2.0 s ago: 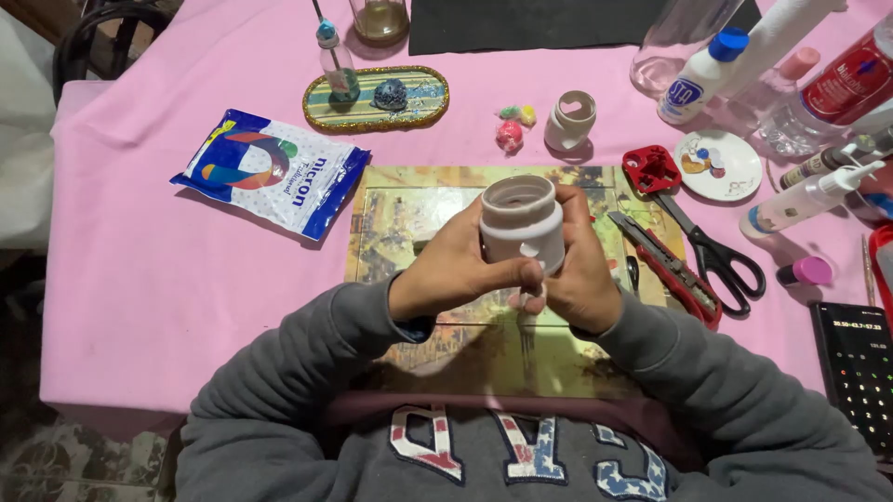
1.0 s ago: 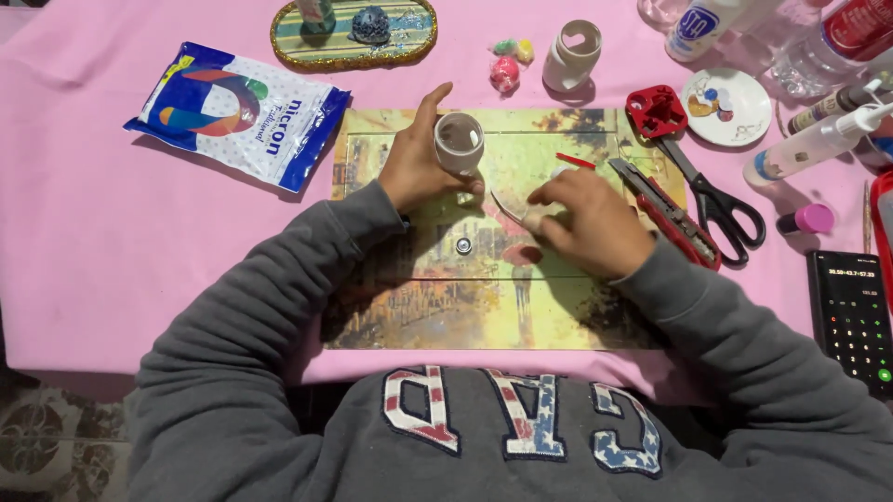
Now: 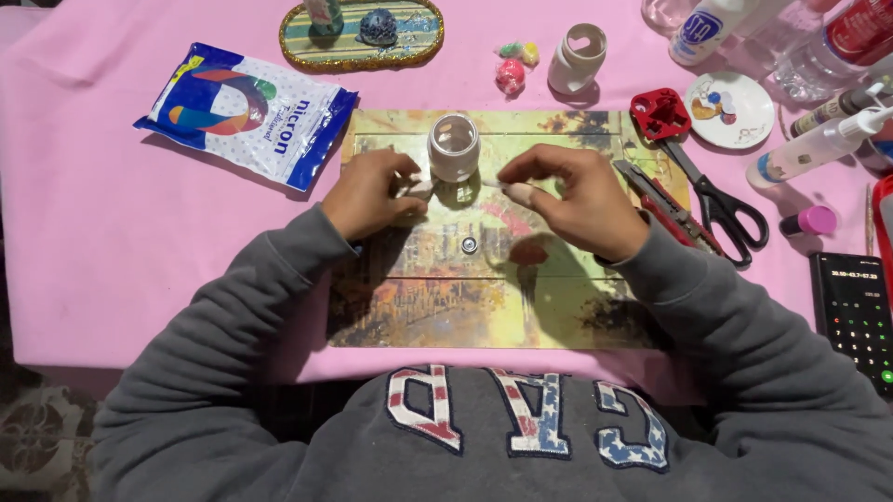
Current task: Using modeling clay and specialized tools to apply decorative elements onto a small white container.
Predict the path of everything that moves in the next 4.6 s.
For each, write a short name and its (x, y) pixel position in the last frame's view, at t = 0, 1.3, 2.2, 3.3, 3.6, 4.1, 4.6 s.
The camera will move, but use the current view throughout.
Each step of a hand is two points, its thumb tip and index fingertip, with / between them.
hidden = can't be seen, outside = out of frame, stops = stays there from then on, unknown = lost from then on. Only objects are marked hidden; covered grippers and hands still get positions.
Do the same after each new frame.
white syringe clay extruder: (593, 211) (593, 211) (592, 214) (539, 214) (529, 224) (544, 235) (543, 221)
lump of white clay: (419, 190) (438, 235) (405, 187) (373, 210) (386, 210) (386, 201) hidden
left hand: (422, 211)/(417, 171) (440, 180)/(467, 198) (448, 203)/(438, 176) (356, 147)/(376, 200) (366, 151)/(396, 202) (379, 142)/(388, 198) (400, 141)/(392, 197)
right hand: (505, 192)/(498, 174) (474, 268)/(441, 262) (599, 251)/(598, 242) (594, 173)/(561, 219) (621, 172)/(559, 234) (627, 180)/(579, 241) (617, 176)/(579, 221)

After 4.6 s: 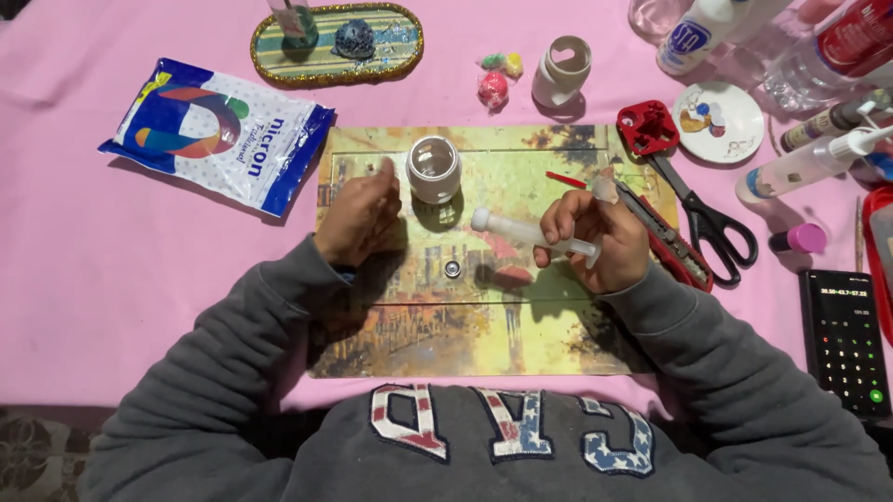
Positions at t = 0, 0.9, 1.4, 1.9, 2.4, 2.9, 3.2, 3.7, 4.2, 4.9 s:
white syringe clay extruder: (530, 234) (529, 234) (533, 233) (534, 226) (619, 282) hidden hidden hidden (603, 317) hidden
left hand: (387, 156)/(381, 212) (351, 141)/(358, 209) (418, 197)/(400, 220) (436, 219)/(401, 216) (579, 261)/(556, 261) (569, 271)/(560, 277) (569, 268)/(560, 278) (574, 268)/(563, 276) (581, 283)/(572, 277) (572, 273)/(562, 280)
right hand: (602, 189)/(565, 232) (611, 189)/(563, 233) (614, 193)/(564, 234) (635, 179)/(580, 236) (693, 233)/(599, 293) (650, 305)/(576, 335) (646, 295)/(577, 335) (649, 285)/(584, 331) (666, 232)/(585, 306) (661, 262)/(579, 313)

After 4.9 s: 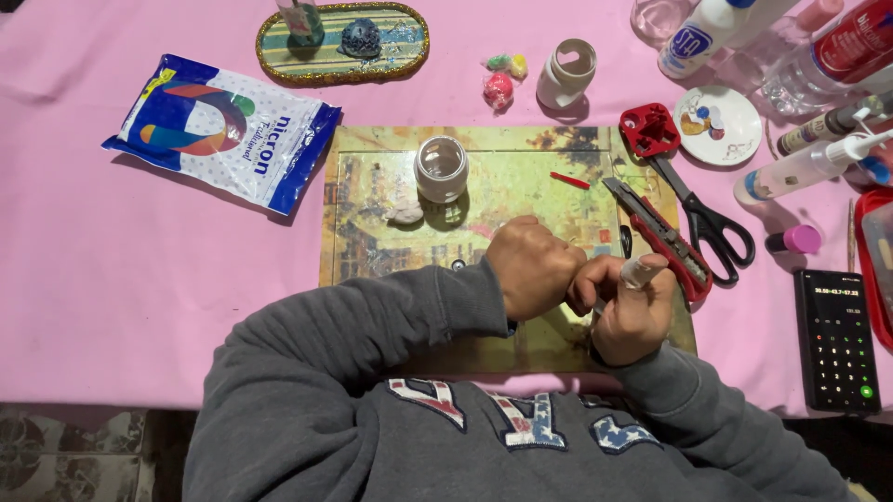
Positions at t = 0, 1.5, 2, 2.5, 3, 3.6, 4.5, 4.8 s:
left hand: (573, 269)/(563, 276) (606, 252)/(579, 255) (577, 277)/(571, 272) (582, 276)/(571, 278) (584, 270)/(570, 268) (587, 274)/(572, 270) (584, 270)/(573, 266) (580, 268)/(570, 265)
right hand: (664, 257)/(583, 307) (657, 246)/(597, 278) (656, 228)/(587, 272) (610, 225)/(579, 292) (667, 237)/(598, 291) (644, 241)/(596, 301) stops

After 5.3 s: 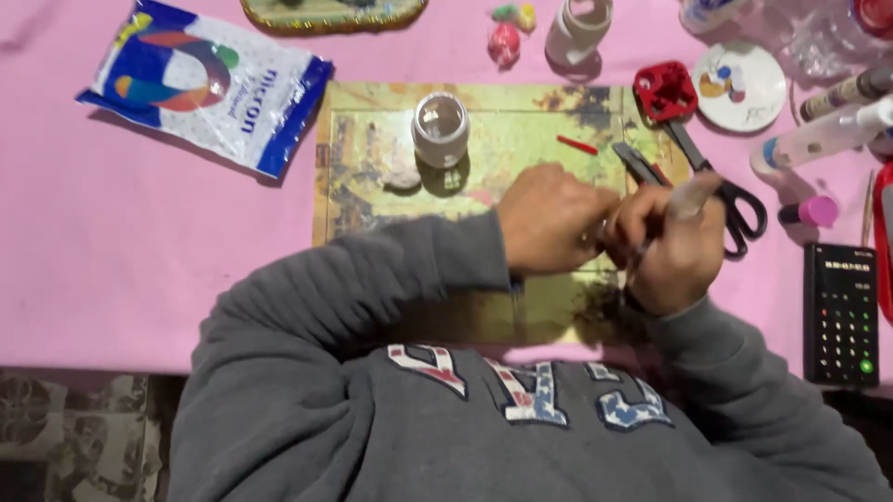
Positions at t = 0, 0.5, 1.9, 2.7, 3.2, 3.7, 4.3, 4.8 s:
white syringe clay extruder: (603, 234) (602, 187) (641, 258) (627, 268) (626, 257) (602, 230) (598, 232) (591, 190)
long extruded white clay strand: hidden hidden hidden (487, 225) (489, 212) (513, 212) (499, 221) (514, 207)
left hand: (598, 240)/(596, 224) (562, 166)/(578, 153) (611, 226)/(582, 242) (585, 244)/(575, 243) (586, 232)/(580, 244) (543, 230)/(543, 174) (544, 227)/(541, 208) (527, 200)/(535, 189)
right hand: (718, 183)/(632, 250) (743, 130)/(662, 203) (659, 209)/(639, 260) (696, 185)/(617, 258) (721, 209)/(620, 251) (720, 173)/(659, 232) (707, 173)/(651, 232) (591, 213)/(600, 234)

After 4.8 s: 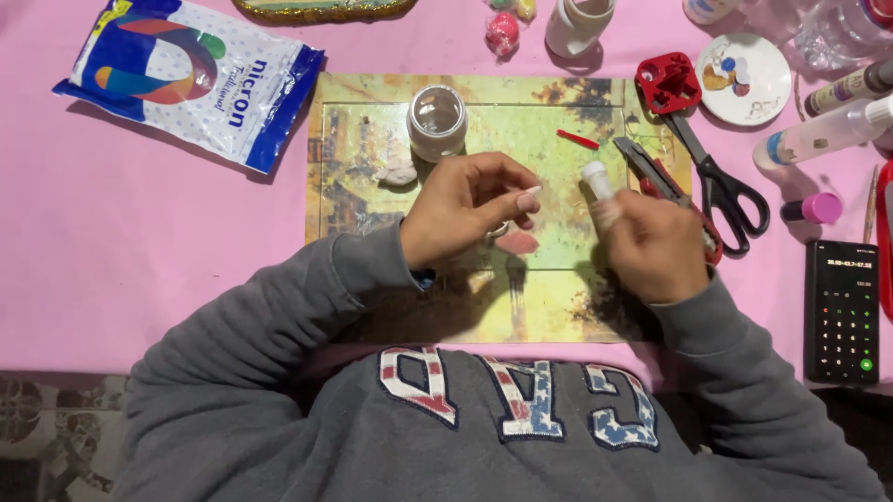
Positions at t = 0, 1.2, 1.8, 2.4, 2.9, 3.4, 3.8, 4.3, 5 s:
small white jar with heart cutouts: (437, 121) (437, 121) (437, 121) (437, 121) (440, 121) (499, 191) (514, 206) stops
white syringe clay extruder: (600, 187) (599, 163) stops
long extruded white clay strand: (519, 204) (485, 193) (477, 213) (480, 217) (508, 210) (540, 176) (536, 206) (530, 202) (522, 196)
left hand: (533, 197)/(542, 184) (487, 155)/(487, 135) (473, 212)/(474, 200) (479, 207)/(472, 185) (468, 163)/(417, 69) (515, 220)/(489, 123) (534, 238)/(508, 142) (535, 238)/(510, 154) (535, 237)/(509, 155)
right hand: (600, 209)/(608, 231) (493, 194)/(484, 192) (484, 211)/(478, 206) (483, 211)/(479, 202) (503, 185)/(501, 182) (549, 172)/(552, 153) (545, 210)/(548, 193) (533, 199)/(542, 189) (529, 195)/(546, 187)

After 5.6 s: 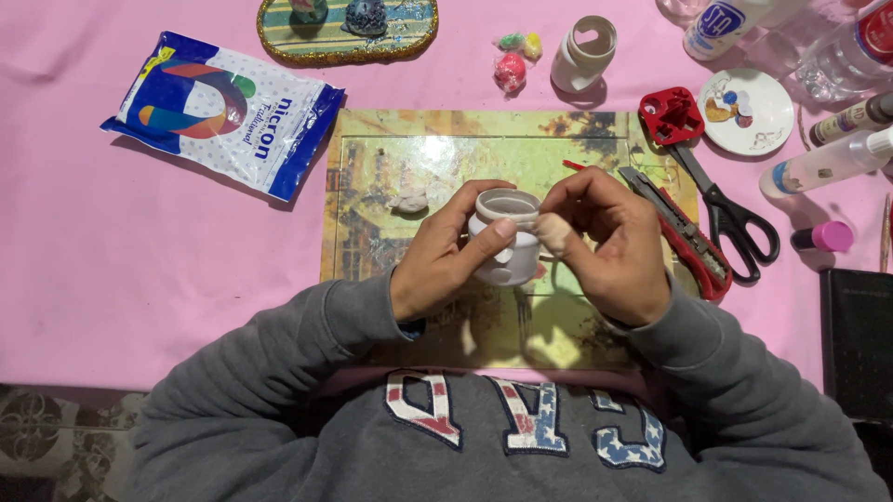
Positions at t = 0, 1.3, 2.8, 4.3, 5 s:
left hand: (510, 219)/(514, 184) (492, 218)/(522, 203) (485, 212)/(516, 189) (481, 216)/(533, 194) (511, 247)/(500, 172)
right hand: (534, 218)/(542, 207) (524, 235)/(520, 220) (529, 220)/(547, 191) (594, 231)/(544, 166) (538, 222)/(514, 173)

